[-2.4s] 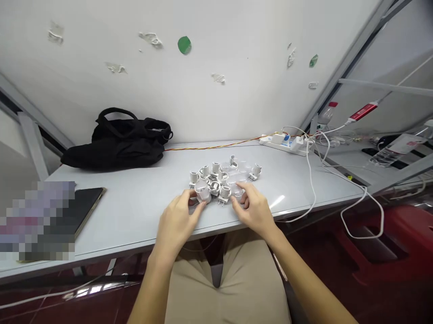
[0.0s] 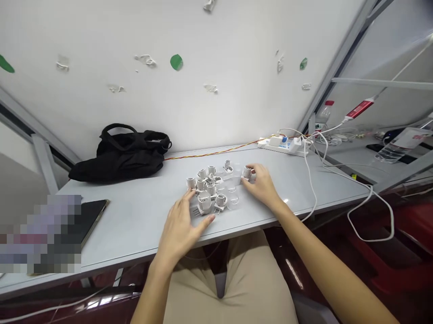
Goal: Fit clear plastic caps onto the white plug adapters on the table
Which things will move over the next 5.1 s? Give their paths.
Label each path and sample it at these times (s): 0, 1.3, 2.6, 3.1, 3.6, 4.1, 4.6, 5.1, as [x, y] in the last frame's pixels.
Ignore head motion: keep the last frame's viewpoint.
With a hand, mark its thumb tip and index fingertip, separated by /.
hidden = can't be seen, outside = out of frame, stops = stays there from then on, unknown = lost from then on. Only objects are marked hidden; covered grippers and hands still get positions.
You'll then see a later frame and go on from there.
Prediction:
white plug adapter with clear cap: [204, 203] [205, 202] [205, 203] [204, 203] [204, 203] [202, 201] [199, 200] [193, 196]
left hand: [210, 213]/[196, 191] [212, 210]/[206, 193] [213, 213]/[206, 192] [212, 213]/[206, 191] [210, 212]/[206, 195] [207, 209]/[204, 204] [203, 206]/[200, 195] [198, 202]/[188, 191]
right hand: [244, 178]/[245, 169] [224, 183]/[221, 186] [234, 172]/[227, 175] [238, 164]/[230, 157] [234, 167]/[230, 162] [234, 173]/[224, 164] [236, 160]/[230, 158] [235, 210]/[234, 204]

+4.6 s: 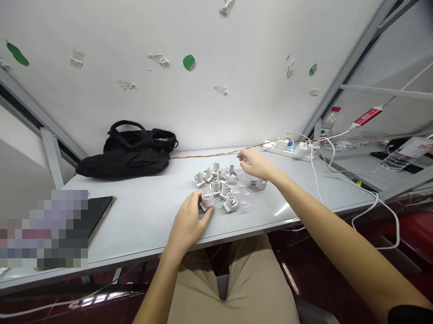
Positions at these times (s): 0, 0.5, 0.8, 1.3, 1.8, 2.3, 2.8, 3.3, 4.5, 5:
white plug adapter: [230, 204] [230, 204] [230, 204] [229, 203] [222, 210] [224, 213] [225, 213] [226, 213] [226, 213] [221, 210]
clear plastic cap: [244, 204] [244, 204] [244, 204] [244, 206] [243, 213] [239, 205] [234, 208] [233, 208] [234, 209] [222, 206]
left hand: [211, 206]/[207, 195] [206, 202]/[195, 191] [212, 208]/[209, 204] [227, 210]/[224, 205] [219, 220]/[217, 210] [219, 222]/[224, 213] [219, 223]/[225, 214] [220, 223]/[224, 216] [219, 224]/[224, 216] [219, 223]/[216, 221]
right hand: [243, 162]/[237, 160] [243, 211]/[242, 206] [247, 204]/[241, 198] [249, 212]/[240, 202] [243, 222]/[238, 205] [238, 217]/[238, 195] [231, 219]/[229, 202] [231, 220]/[229, 203] [230, 220]/[230, 205] [237, 202]/[231, 189]

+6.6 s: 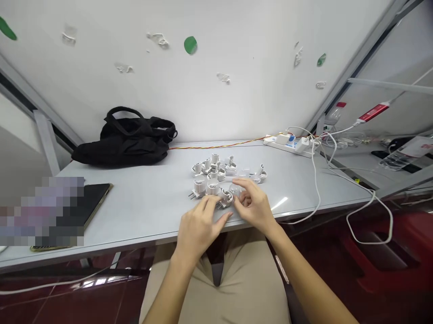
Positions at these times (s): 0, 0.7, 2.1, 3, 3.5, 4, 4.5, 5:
white plug adapter: [226, 198] [225, 202] [225, 207] [226, 207] [227, 206] [227, 206] [226, 206] [223, 202]
clear plastic cap: [237, 191] [237, 196] [240, 199] [239, 200] [235, 202] [237, 201] [232, 202] [224, 197]
left hand: [227, 211]/[220, 200] [220, 211]/[220, 203] [218, 217]/[226, 207] [219, 216]/[225, 206] [218, 215]/[225, 206] [218, 215]/[226, 206] [218, 216]/[226, 205] [221, 213]/[220, 211]
right hand: [236, 197]/[231, 183] [233, 204]/[227, 188] [242, 200]/[242, 189] [239, 203]/[241, 191] [231, 213]/[229, 198] [234, 209]/[230, 195] [228, 212]/[223, 195] [235, 192]/[231, 182]

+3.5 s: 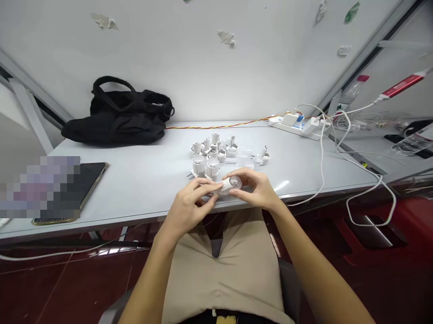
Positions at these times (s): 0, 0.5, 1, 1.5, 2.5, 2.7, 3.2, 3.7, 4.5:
white plug adapter: [225, 186] [226, 186] [224, 186] [221, 182] [178, 171] [174, 160] [186, 157] stops
clear plastic cap: [234, 183] [236, 182] [231, 183] [223, 178] [179, 162] [175, 152] [186, 151] stops
white plug adapter: [221, 156] [221, 156] [221, 156] [221, 156] [221, 156] [220, 154] [224, 158] [224, 185] [215, 187]
left hand: [215, 196]/[223, 186] [215, 195]/[224, 186] [216, 196]/[224, 185] [218, 194]/[217, 192] [174, 185]/[173, 187] [168, 169]/[169, 172] [180, 167]/[179, 164] [222, 197]/[221, 181] [216, 195]/[216, 181]
right hand: [229, 193]/[228, 179] [232, 190]/[229, 176] [226, 192]/[221, 176] [234, 173]/[231, 162] [237, 161]/[227, 150] [229, 163]/[221, 153] [228, 164]/[228, 165] [234, 193]/[230, 192] [235, 186]/[233, 165]

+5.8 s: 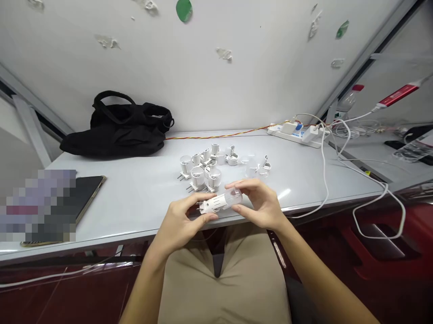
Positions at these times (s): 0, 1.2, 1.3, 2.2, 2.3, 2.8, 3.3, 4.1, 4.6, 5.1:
white plug adapter: [214, 204] [215, 205] [215, 206] [216, 205] [216, 205] [215, 206] [232, 199] [232, 175] stops
clear plastic cap: [233, 195] [231, 198] [232, 199] [231, 201] [230, 201] [225, 201] [241, 191] [234, 170] stops
white plug adapter: [266, 167] [266, 167] [266, 167] [266, 167] [266, 167] [266, 167] [266, 167] [266, 167] [264, 171] [277, 169]
right hand: [233, 208]/[235, 189] [229, 212]/[228, 194] [229, 213]/[228, 194] [226, 214]/[219, 196] [226, 214]/[220, 192] [222, 217]/[214, 190] [234, 200]/[231, 183] [246, 181]/[252, 167] [257, 176]/[263, 173] [267, 171]/[278, 167]

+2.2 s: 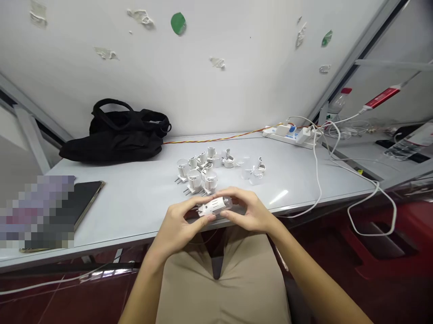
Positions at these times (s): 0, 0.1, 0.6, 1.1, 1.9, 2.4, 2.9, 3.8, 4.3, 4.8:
white plug adapter: [212, 207] [212, 207] [211, 207] [226, 200] [226, 177] stops
clear plastic cap: [225, 202] [224, 202] [220, 203] [235, 192] [228, 173] stops
white plug adapter: [261, 167] [261, 167] [261, 167] [261, 167] [261, 167] [259, 172] [270, 171] [204, 209] [202, 208] [208, 208]
clear plastic cap: [246, 173] [246, 173] [246, 173] [246, 173] [246, 173] [246, 173] [246, 173] [235, 199] [236, 204] [230, 200]
left hand: [214, 215]/[215, 199] [214, 215]/[214, 199] [214, 215]/[213, 200] [214, 215]/[210, 195] [214, 212]/[216, 204] [215, 213]/[219, 203] [216, 213]/[218, 204] [213, 214]/[211, 205] [211, 213]/[210, 208] [212, 214]/[208, 202]
right hand: [222, 215]/[214, 198] [221, 215]/[215, 194] [218, 218]/[210, 192] [229, 201]/[226, 185] [241, 183]/[246, 169] [252, 178]/[258, 175] [261, 172]/[271, 169] [224, 200]/[224, 192] [236, 211]/[221, 191] [229, 211]/[224, 191]

